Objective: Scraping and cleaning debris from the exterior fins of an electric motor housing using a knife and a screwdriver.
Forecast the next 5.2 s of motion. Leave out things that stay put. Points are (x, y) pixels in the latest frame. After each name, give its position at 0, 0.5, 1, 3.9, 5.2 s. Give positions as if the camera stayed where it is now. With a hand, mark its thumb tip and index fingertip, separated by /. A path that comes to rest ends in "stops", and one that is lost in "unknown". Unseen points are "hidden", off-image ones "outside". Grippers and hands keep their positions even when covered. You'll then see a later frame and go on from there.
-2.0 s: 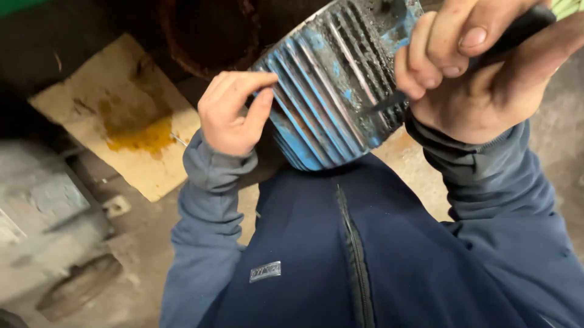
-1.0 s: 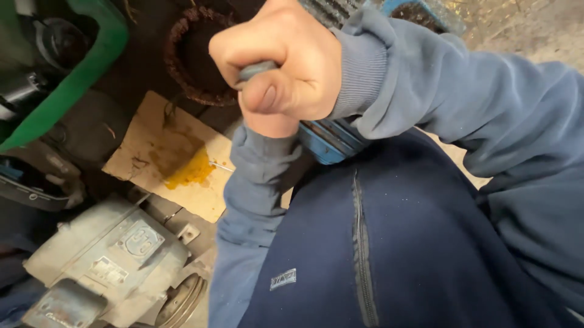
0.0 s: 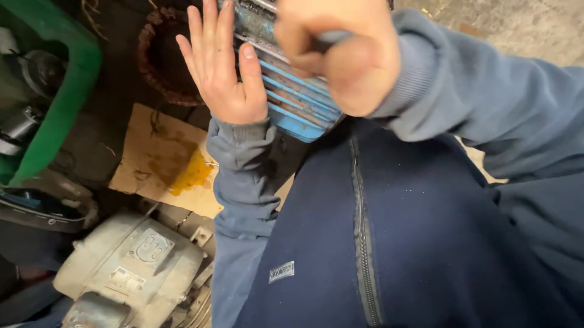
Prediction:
black-handled knife: (327, 40) (397, 66) (435, 144) (427, 84) (394, 99)
right hand: (352, 71)/(316, 67) (497, 78)/(405, 78) (513, 212)/(423, 139) (541, 108)/(409, 99) (529, 121)/(452, 127)

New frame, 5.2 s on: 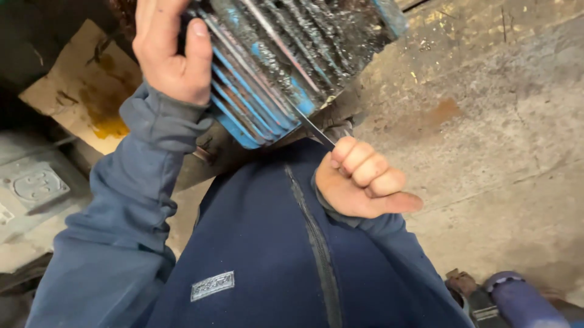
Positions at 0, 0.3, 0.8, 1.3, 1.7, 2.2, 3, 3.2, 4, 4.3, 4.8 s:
black-handled knife: (334, 149) (318, 153) (323, 143) (332, 136) (320, 134) (323, 126) (317, 112) (316, 126) (342, 217) (462, 174) (439, 171)
left hand: (202, 24)/outside (211, 29)/outside (212, 30)/(200, 3) (215, 27)/outside (211, 25)/outside (213, 24)/outside (210, 23)/outside (210, 22)/outside (301, 209)/(303, 199) (272, 197)/(277, 184) (386, 200)/(379, 195)
right hand: (418, 212)/(367, 192) (347, 245)/(323, 199) (375, 221)/(343, 192) (415, 205)/(363, 182) (368, 226)/(332, 182) (402, 194)/(354, 175) (348, 215)/(322, 168) (357, 228)/(323, 182) (476, 286)/(400, 246) outside/(510, 195) (513, 170)/(434, 170)

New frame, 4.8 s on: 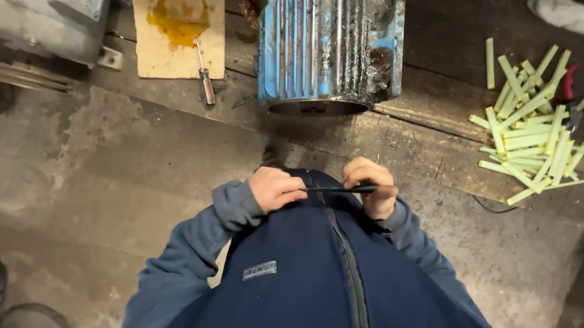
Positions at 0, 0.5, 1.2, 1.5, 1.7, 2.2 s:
black-handled knife: (349, 190) (317, 175) (270, 118) (272, 116) (271, 108) (271, 108)
left hand: (303, 195)/(300, 191) (297, 170)/(289, 165) (228, 140)/(256, 118) (223, 137)/(259, 105) (219, 132)/(254, 104) (228, 114)/(234, 108)
right hand: (388, 196)/(346, 186) (316, 188)/(319, 173) (263, 126)/(273, 125) (268, 130)/(274, 135) (268, 130)/(285, 113) (269, 122)/(287, 109)

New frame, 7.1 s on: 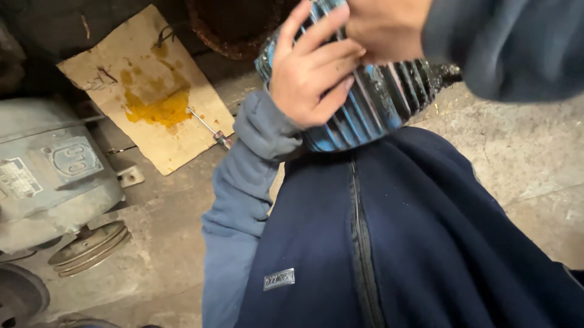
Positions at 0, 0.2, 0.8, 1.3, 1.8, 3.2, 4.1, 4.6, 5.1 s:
black-handled knife: hidden hidden hidden hidden hidden (402, 103) (460, 118) (503, 130) (428, 220)
left hand: (341, 76)/(353, 50) (342, 77)/(354, 53) (340, 81)/(355, 62) (339, 73)/(357, 49) (340, 55)/(340, 17) unknown
right hand: (371, 37)/(383, 17) (352, 51)/(358, 38) (363, 56)/(369, 45) (377, 68)/(383, 55) (383, 72)/(388, 48) (400, 106)/(423, 80) unknown

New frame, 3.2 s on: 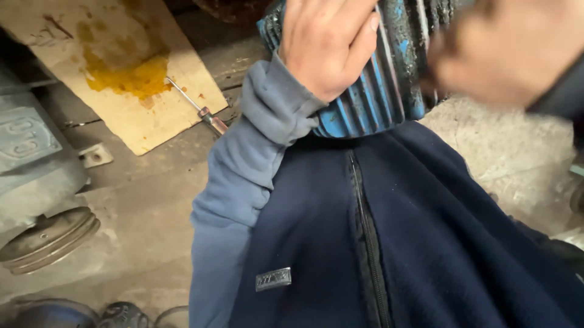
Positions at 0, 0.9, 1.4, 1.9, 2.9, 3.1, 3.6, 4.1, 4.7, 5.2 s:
black-handled knife: (429, 80) (497, 102) (545, 117) (430, 204) (433, 124) (437, 134) (431, 129) (427, 119) (429, 110) (430, 100)

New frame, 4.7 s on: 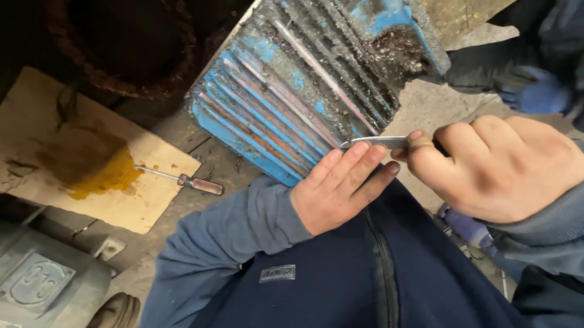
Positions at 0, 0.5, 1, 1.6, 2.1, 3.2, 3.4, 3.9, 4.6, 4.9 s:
black-handled knife: (401, 142) (398, 134) (389, 122) (372, 100) (364, 73) (392, 161) (391, 169) (376, 162) (359, 114) (338, 93)
left hand: (368, 182)/(392, 159) (365, 178)/(387, 152) (361, 175)/(384, 145) (354, 158)/(369, 126) (381, 178)/(376, 116) (356, 198)/(369, 177) (349, 199)/(371, 179) (345, 198)/(365, 175) (349, 185)/(364, 162) (348, 189)/(356, 147)
right hand: (428, 141)/(424, 130) (414, 134)/(423, 127) (404, 119)/(412, 113) (396, 93)/(394, 91) (391, 91)/(392, 75) (403, 182)/(418, 176) (398, 184)/(410, 180) (387, 181)/(398, 171) (376, 135)/(380, 121) (368, 115)/(384, 110)

